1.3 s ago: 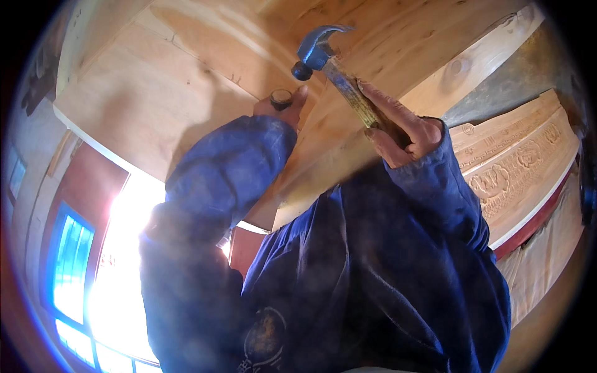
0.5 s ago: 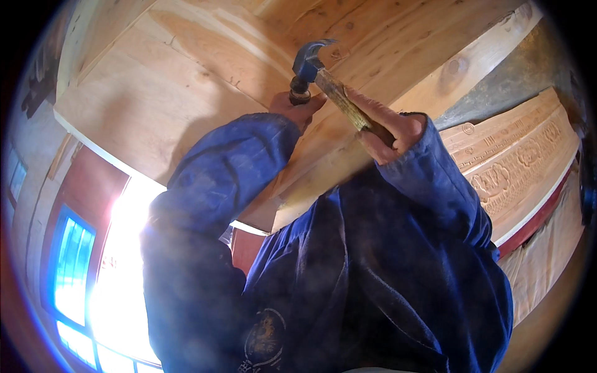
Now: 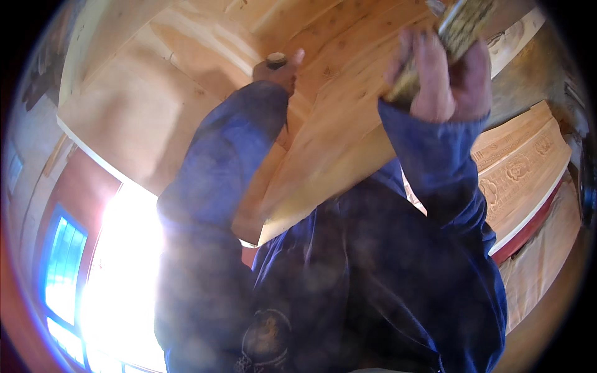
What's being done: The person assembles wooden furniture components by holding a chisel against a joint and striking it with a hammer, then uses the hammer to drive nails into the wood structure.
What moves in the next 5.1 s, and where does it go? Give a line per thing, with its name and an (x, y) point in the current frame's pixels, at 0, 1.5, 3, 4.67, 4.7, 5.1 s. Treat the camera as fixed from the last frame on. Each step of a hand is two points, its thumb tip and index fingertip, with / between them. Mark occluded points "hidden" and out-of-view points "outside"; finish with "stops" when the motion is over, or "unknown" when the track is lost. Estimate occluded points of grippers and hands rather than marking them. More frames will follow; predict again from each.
claw hammer with wooden handle: (457, 33) (390, 44) (379, 48) (370, 29) (369, 29) (373, 36)
dark metal chisel: (276, 62) (367, 70) (367, 73) (332, 46) (330, 44) (335, 51)
left hand: (300, 56)/(291, 66) (374, 68)/(366, 69) (370, 72)/(366, 72) (344, 48)/(334, 57) (343, 46)/(332, 54) (349, 49)/(338, 59)
right hand: (422, 37)/(421, 15) (391, 54)/(397, 42) (381, 59)/(387, 47) (371, 39)/(372, 31) stops

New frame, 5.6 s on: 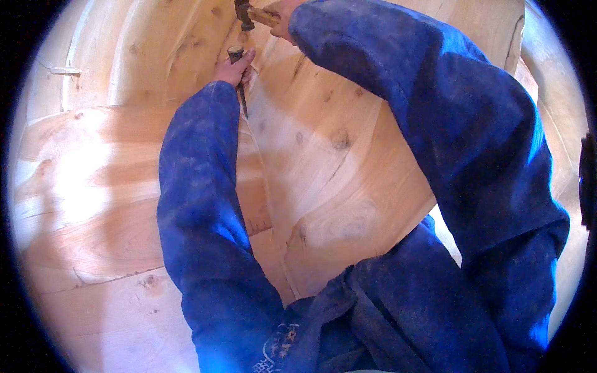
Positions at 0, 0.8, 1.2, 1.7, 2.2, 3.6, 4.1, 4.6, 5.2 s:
claw hammer with wooden handle: (260, 15) (272, 15) (258, 19) (263, 14) (261, 23) (244, 29) (279, 46) (307, 28) (319, 26)
dark metal chisel: (236, 58) (238, 58) (243, 58) (217, 51) (233, 59) (225, 59) (206, 72) (314, 70) (300, 58)
left hand: (252, 50)/(244, 66) (256, 51)/(248, 66) (261, 52)/(255, 66) (234, 37)/(232, 52) (250, 54)/(242, 62) (240, 45)/(233, 58) (226, 61)/(225, 76) (310, 68)/(293, 68) (303, 63)/(289, 62)
right hand: (267, 23)/(259, 16) (279, 28)/(281, 19) (265, 21)/(266, 11) (273, 34)/(271, 26) (266, 36)/(264, 27) (250, 34)/(240, 21) (283, 56)/(284, 47) (319, 44)/(316, 26) (330, 39)/(328, 19)

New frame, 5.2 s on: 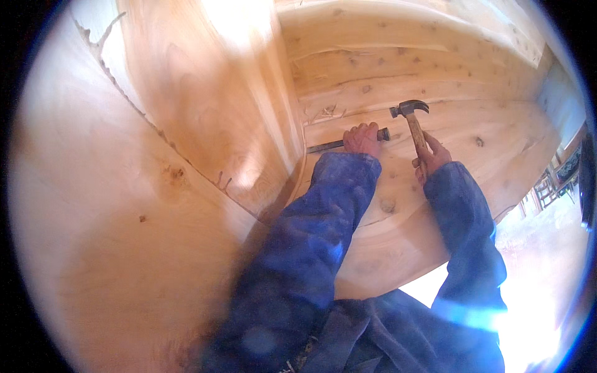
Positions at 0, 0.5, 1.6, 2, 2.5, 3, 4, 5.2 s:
claw hammer with wooden handle: (416, 132) (395, 142) (424, 139) (448, 138) (456, 142) (419, 155) (452, 152) (427, 171)
dark metal chisel: (380, 135) (375, 135) (388, 134) (381, 133) (380, 136) (381, 140) (384, 149) (382, 149)
left hand: (378, 139)/(372, 131) (370, 140)/(364, 133) (385, 139)/(378, 133) (378, 137)/(372, 131) (376, 142)/(368, 134) (375, 143)/(368, 137) (381, 152)/(374, 146) (379, 153)/(372, 146)
right hand: (418, 145)/(421, 133) (396, 158)/(400, 143) (428, 156)/(431, 139) (450, 161)/(457, 143) (452, 160)/(458, 144) (426, 176)/(429, 156) (452, 183)/(461, 160) (434, 206)/(439, 180)

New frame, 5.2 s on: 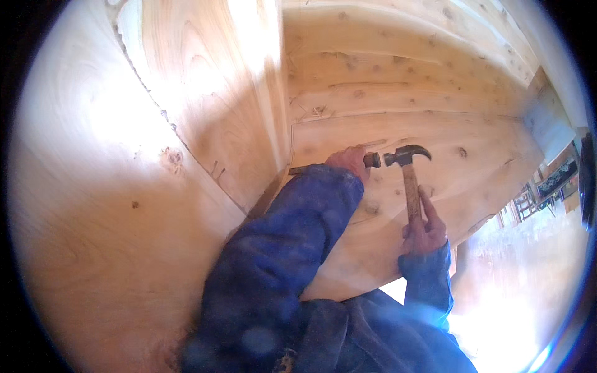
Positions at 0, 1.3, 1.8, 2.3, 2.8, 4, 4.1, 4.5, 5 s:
claw hammer with wooden handle: (410, 185) (404, 190) (409, 189) (401, 195) (424, 200) (407, 202) (414, 191) (410, 175) (392, 174)
dark metal chisel: (369, 160) (372, 200) (363, 190) (363, 176) (365, 181) (373, 196) (384, 191) (366, 160) (360, 151)
left hand: (367, 163)/(361, 156) (371, 198)/(366, 189) (365, 194)/(358, 187) (363, 174)/(355, 172) (360, 184)/(357, 177) (380, 186)/(371, 185) (393, 187)/(383, 183) (372, 157)/(363, 153) (359, 151)/(354, 148)
right hand: (414, 216)/(421, 193) (402, 231)/(414, 201) (409, 230)/(421, 203) (403, 235)/(415, 207) (420, 237)/(432, 211) (405, 236)/(417, 212) (411, 229)/(421, 205) (411, 209)/(419, 184) (395, 204)/(404, 183)

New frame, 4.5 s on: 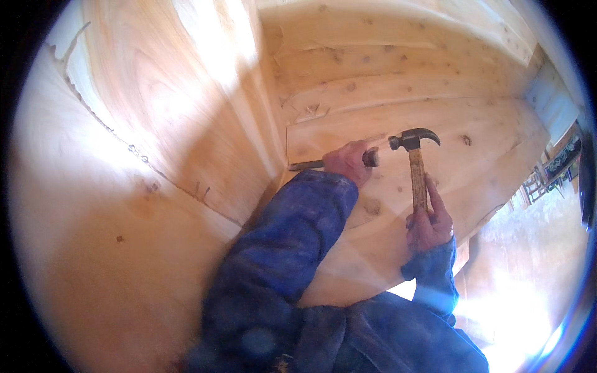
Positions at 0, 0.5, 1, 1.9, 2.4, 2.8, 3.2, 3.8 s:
claw hammer with wooden handle: (417, 172) (398, 171) (402, 168) (420, 147) (399, 150) (397, 147) (403, 142) (399, 134)
dark metal chisel: (368, 159) (361, 149) (359, 152) (353, 142) (350, 136) (356, 138) (356, 140) (350, 135)
left hand: (375, 154)/(364, 151) (359, 149)/(354, 146) (358, 154)/(351, 149) (351, 143)/(346, 138) (350, 138)/(343, 133) (355, 133)/(352, 130) (358, 137)/(350, 138) (349, 143)/(343, 133)
right hand: (421, 210)/(428, 181) (404, 205)/(412, 180) (412, 206)/(420, 179) (424, 187)/(433, 159) (409, 186)/(414, 159) (405, 186)/(411, 157) (411, 180)/(416, 151) (407, 164)/(410, 143)

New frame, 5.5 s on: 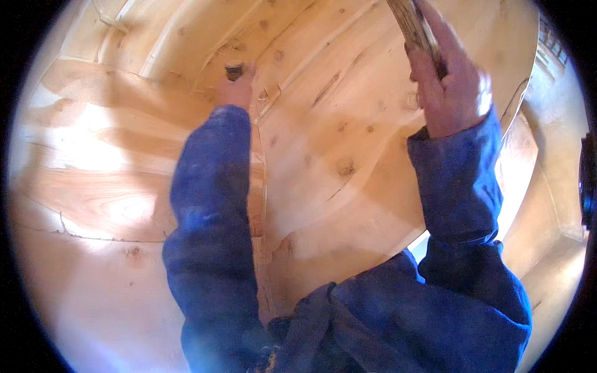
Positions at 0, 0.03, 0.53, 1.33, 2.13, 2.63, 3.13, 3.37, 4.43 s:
claw hammer with wooden handle: (410, 22) (419, 24) hidden hidden hidden (303, 62) (340, 61) (343, 72) (355, 68)
dark metal chisel: (234, 74) (228, 71) (229, 68) (255, 71) (262, 73) (255, 74) (239, 82) (265, 92) (271, 93)
left hand: (249, 64)/(244, 77) (243, 63)/(240, 77) (254, 57)/(244, 72) (275, 68)/(263, 81) (283, 75)/(272, 82) (272, 71)/(262, 77) (264, 78)/(255, 92) (289, 93)/(276, 103) (291, 92)/(274, 108)
right hand: (421, 58)/(426, 16) (424, 56)/(429, 15) (410, 49)/(406, 23) (316, 29)/(331, 38) (308, 26)/(305, 23) (302, 56)/(311, 58) (360, 84)/(365, 90) (367, 96)/(366, 98) (366, 77)/(361, 61)

